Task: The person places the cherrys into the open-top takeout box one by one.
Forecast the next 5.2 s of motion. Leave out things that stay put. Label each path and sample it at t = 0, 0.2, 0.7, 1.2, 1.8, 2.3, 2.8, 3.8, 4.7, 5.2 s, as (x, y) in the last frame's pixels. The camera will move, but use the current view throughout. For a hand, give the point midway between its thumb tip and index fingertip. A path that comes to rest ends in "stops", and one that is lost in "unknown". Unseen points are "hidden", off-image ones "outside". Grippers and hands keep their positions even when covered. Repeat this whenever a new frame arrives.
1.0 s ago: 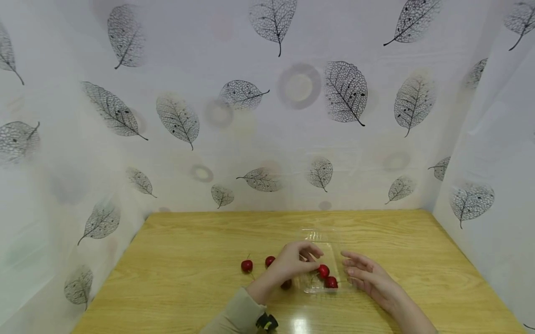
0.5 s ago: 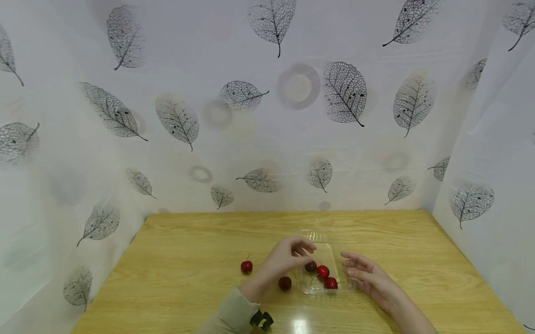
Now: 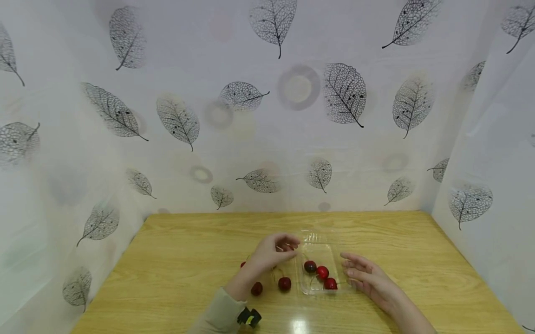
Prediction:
red cherry: (243, 265) (243, 265) (243, 265) (243, 265) (243, 265) (243, 265) (246, 267) (246, 266) (251, 256) (262, 250)
left hand: (298, 250) (291, 248) (275, 246) (262, 249) (250, 254) (245, 259) (246, 265) (247, 268) (252, 259) (263, 252)

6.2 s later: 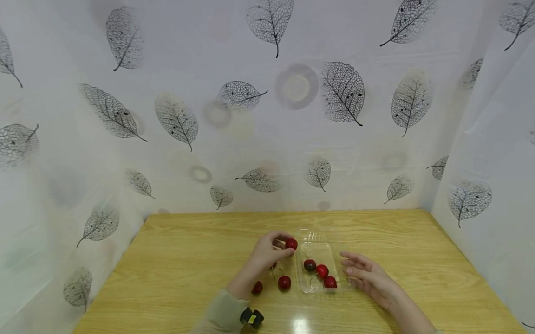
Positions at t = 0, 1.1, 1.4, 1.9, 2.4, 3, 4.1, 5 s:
red cherry: (291, 245) (313, 251) (315, 256) (317, 260) (313, 257) stops
left hand: (293, 246) (315, 254) (318, 260) (318, 264) (318, 262) (318, 257) (293, 254) (271, 261)

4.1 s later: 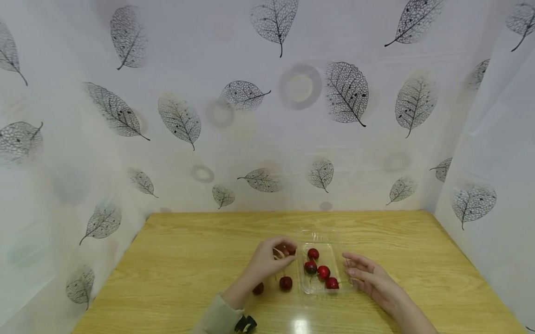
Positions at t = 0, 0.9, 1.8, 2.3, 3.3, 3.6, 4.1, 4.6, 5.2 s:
red cherry: (258, 289) (258, 289) (258, 289) (258, 289) (258, 286) (259, 284) (258, 276) (268, 271) (286, 268)
left hand: (295, 255) (273, 261) (262, 272) (263, 283) (263, 290) (264, 286) (262, 278) (272, 273) (290, 269)

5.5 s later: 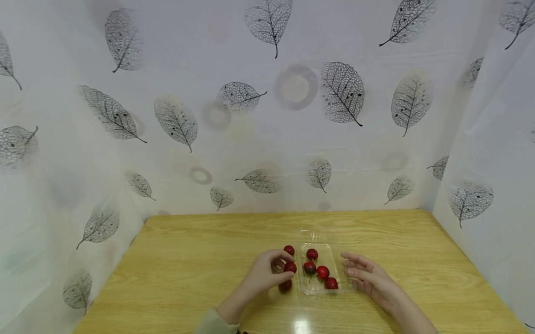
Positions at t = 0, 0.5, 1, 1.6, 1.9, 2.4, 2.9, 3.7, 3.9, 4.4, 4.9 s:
red cherry: (290, 268) (301, 267) (312, 270) (315, 276) (316, 277) (316, 283) stops
left hand: (294, 270) (306, 268) (317, 272) (320, 280) (320, 282) (319, 282) (319, 276) (309, 267) (304, 263) (290, 258) (275, 253)

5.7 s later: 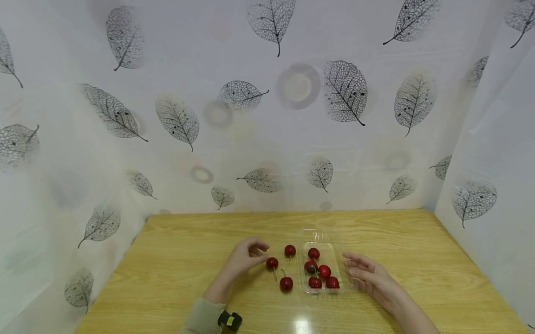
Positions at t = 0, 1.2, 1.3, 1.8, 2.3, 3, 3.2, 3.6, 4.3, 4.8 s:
red cherry: (272, 263) (272, 262) (272, 262) (272, 261) (271, 254) (280, 250) (283, 248) (295, 245) (313, 249) (321, 252)
left hand: (268, 254) (272, 264) (272, 264) (273, 263) (272, 256) (280, 252) (284, 250) (297, 245) (315, 251) (323, 256)

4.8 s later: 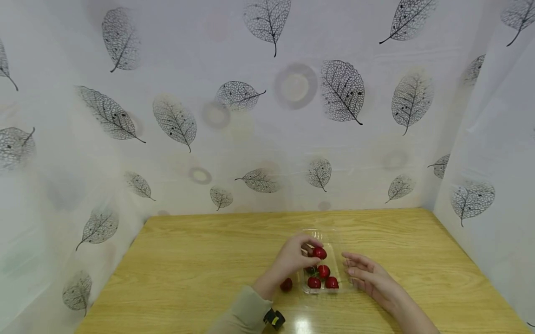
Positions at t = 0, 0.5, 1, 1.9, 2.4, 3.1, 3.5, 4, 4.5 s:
left hand: (322, 256) (322, 261) (322, 260) (314, 251) (301, 246) (288, 244) (285, 246) (289, 249) (290, 252)

